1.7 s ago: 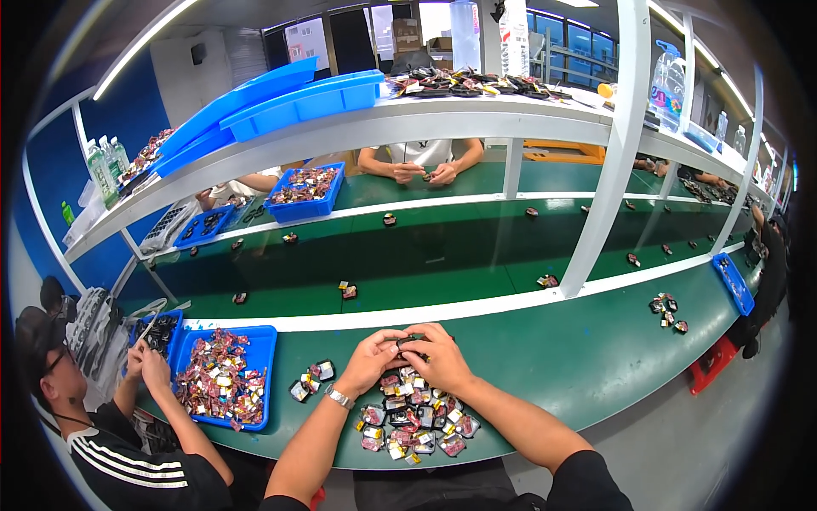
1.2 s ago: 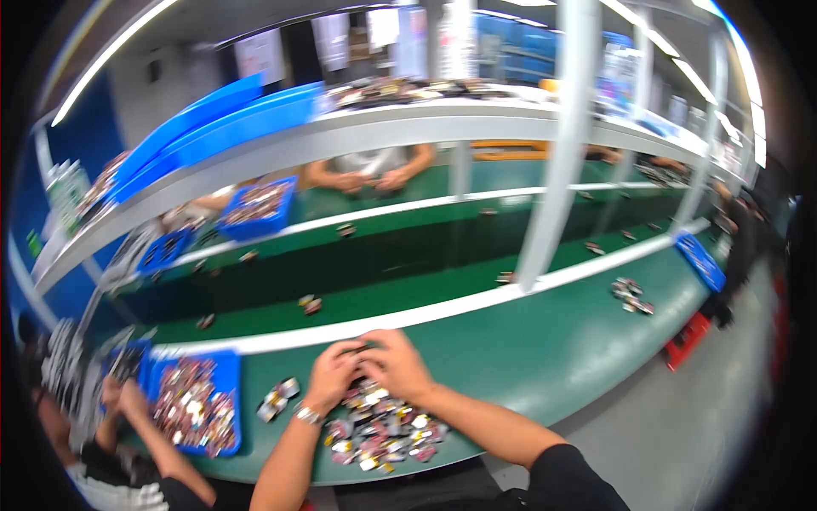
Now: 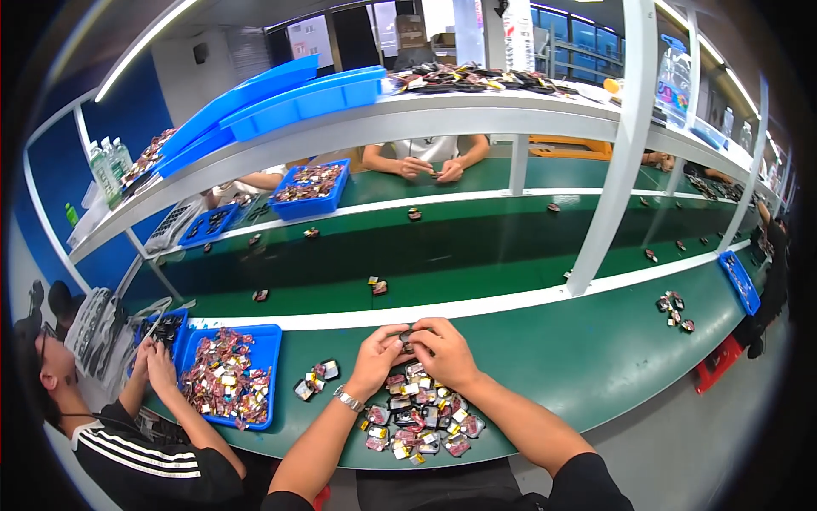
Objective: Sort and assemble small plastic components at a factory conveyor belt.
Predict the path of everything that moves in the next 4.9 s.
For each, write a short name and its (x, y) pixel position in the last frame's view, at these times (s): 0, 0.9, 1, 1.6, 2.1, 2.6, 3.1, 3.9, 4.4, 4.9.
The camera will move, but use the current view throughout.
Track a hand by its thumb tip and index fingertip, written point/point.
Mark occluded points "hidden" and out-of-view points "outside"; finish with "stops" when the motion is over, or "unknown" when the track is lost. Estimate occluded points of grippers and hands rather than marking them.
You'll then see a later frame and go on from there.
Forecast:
black casing with red circuit board and battery: (407, 341) (418, 346) (418, 345) (436, 341) (436, 319) (462, 275) (547, 264) stops
black casing with red circuit board and battery: hidden hidden hidden hidden (441, 345) (441, 345) (435, 339) (416, 353) stops
left hand: (399, 341)/(405, 328) (399, 343)/(405, 331) (398, 342)/(405, 332) (403, 345)/(406, 336) (383, 333)/(380, 320) (383, 336)/(388, 334) (400, 341)/(406, 330) (413, 360)/(420, 339) (412, 359)/(419, 343) (409, 354)/(416, 343)
right hand: (416, 345)/(413, 338) (410, 348)/(411, 341) (410, 347)/(411, 339) (413, 344)/(414, 333) (438, 312)/(439, 305) (470, 288)/(470, 287) (442, 341)/(442, 327) (430, 362)/(425, 357) (425, 362)/(423, 358) (418, 363)/(417, 358)

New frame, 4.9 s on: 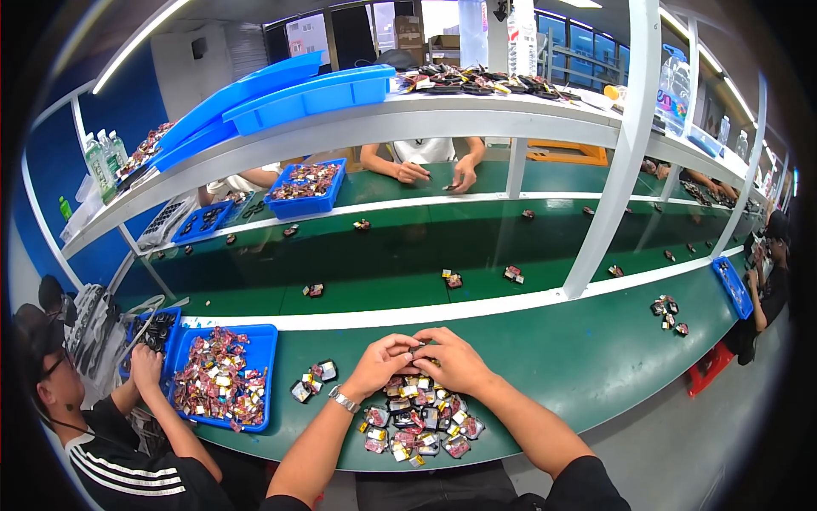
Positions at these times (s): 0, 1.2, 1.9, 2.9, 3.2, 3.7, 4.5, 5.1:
right hand: (419, 364)/(419, 359) (418, 359)/(415, 352) (418, 360)/(413, 351) (423, 352)/(417, 344) stops

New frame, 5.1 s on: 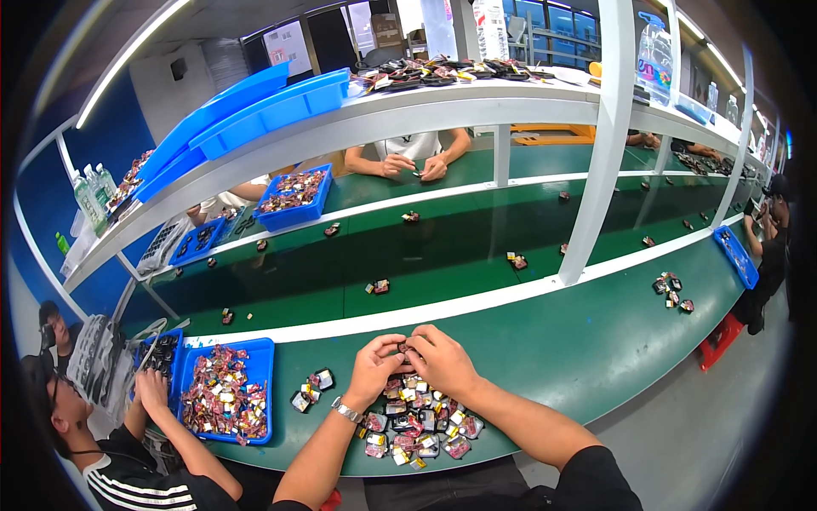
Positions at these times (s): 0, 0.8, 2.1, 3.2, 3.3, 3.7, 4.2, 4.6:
black casing with red circuit board and battery: (405, 350) (424, 317) (486, 279) stops
black casing with red circuit board and battery: (518, 262) (518, 262) (392, 363) (398, 353) (399, 353) (398, 353) (398, 360) (397, 353)
left hand: (402, 355)/(404, 339) (384, 341)/(386, 331) (397, 347)/(410, 336) (401, 352)/(406, 338) (403, 355)/(408, 338) (403, 358)/(408, 338) (405, 358)/(411, 345) (394, 354)/(398, 341)
right hand: (411, 353)/(414, 345) (430, 306)/(430, 300) (417, 364)/(404, 336) (416, 359)/(413, 352) (416, 356)/(413, 350) (413, 359)/(413, 355) (415, 365)/(413, 361) (406, 362)/(406, 355)

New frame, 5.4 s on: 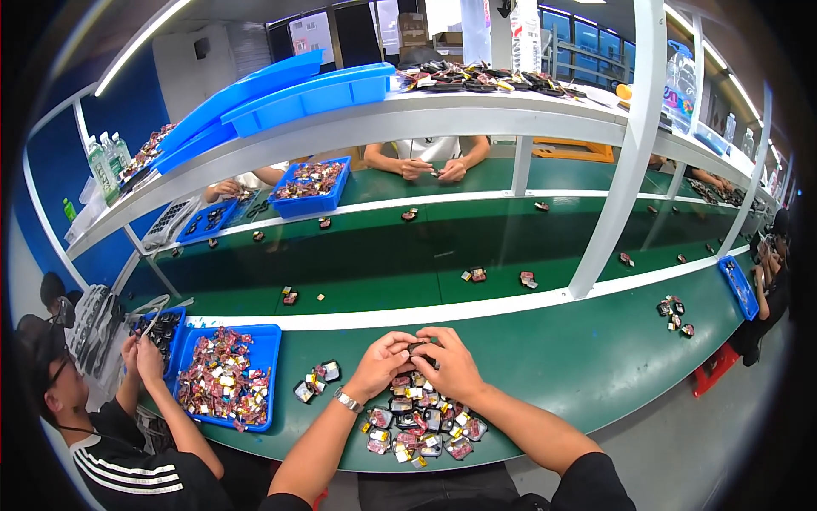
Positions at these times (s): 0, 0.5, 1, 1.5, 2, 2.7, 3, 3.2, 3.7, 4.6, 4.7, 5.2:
black casing with red circuit board and battery: (415, 350) (416, 355) (423, 346) (414, 351) (417, 356) (448, 316) (452, 283) stops
black casing with red circuit board and battery: (476, 275) (476, 275) (476, 275) (476, 275) (476, 275) (476, 275) (476, 275) (509, 263) (454, 293) (387, 358) (387, 357) (398, 358)
left hand: (408, 352)/(414, 340) (409, 351)/(416, 340) (406, 348)/(410, 337) (407, 346)/(412, 334) (409, 349)/(415, 338) (399, 338)/(400, 328) (393, 345)/(398, 342) (399, 344)/(405, 341) (398, 342)/(403, 339) (410, 349)/(419, 339) (412, 352)/(419, 338) (415, 353)/(424, 341)
right hand: (420, 360)/(418, 352) (419, 360)/(416, 351) (422, 355)/(417, 345) (420, 352)/(419, 344) (420, 352)/(421, 345) (444, 312)/(445, 306) (488, 273)/(493, 260) (525, 278)/(539, 263) (490, 296)/(504, 277) (424, 357)/(423, 351) stops

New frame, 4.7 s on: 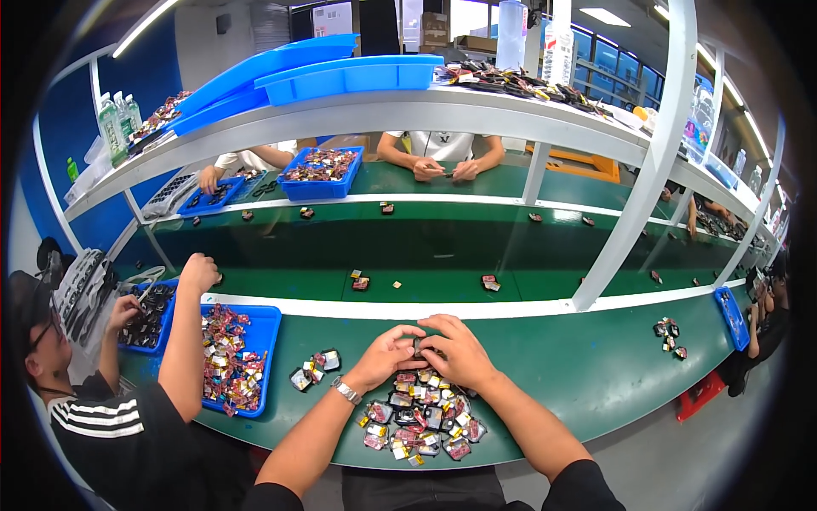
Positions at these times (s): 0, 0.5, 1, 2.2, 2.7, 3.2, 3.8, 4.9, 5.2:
black casing with red circuit board and battery: (419, 346) (432, 348) (438, 339) (453, 339) (458, 338) (447, 335) (441, 340) (431, 336) (434, 330)

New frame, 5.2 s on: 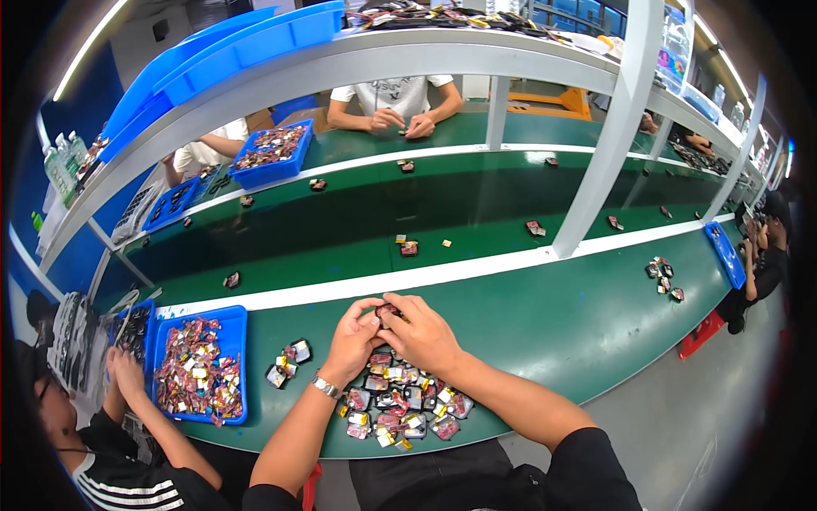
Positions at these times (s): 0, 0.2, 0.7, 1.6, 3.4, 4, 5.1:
black casing with red circuit board and battery: (386, 313) (395, 301) (448, 273) (523, 234) stops
black casing with red circuit board and battery: (408, 248) (408, 248) (408, 248) (437, 259) (398, 285) (387, 326) (388, 319)
left hand: (377, 318)/(381, 303) (373, 314)/(373, 293) (356, 316)/(357, 307) (359, 299)/(361, 291) (355, 301)/(360, 296) (371, 312)/(391, 311) (379, 323)/(387, 304)
right hand: (387, 330)/(385, 314) (389, 322)/(388, 303) (427, 236)/(443, 223) (426, 265)/(440, 246) (404, 304)/(402, 273) (405, 338)/(386, 308) (396, 328)/(396, 321)

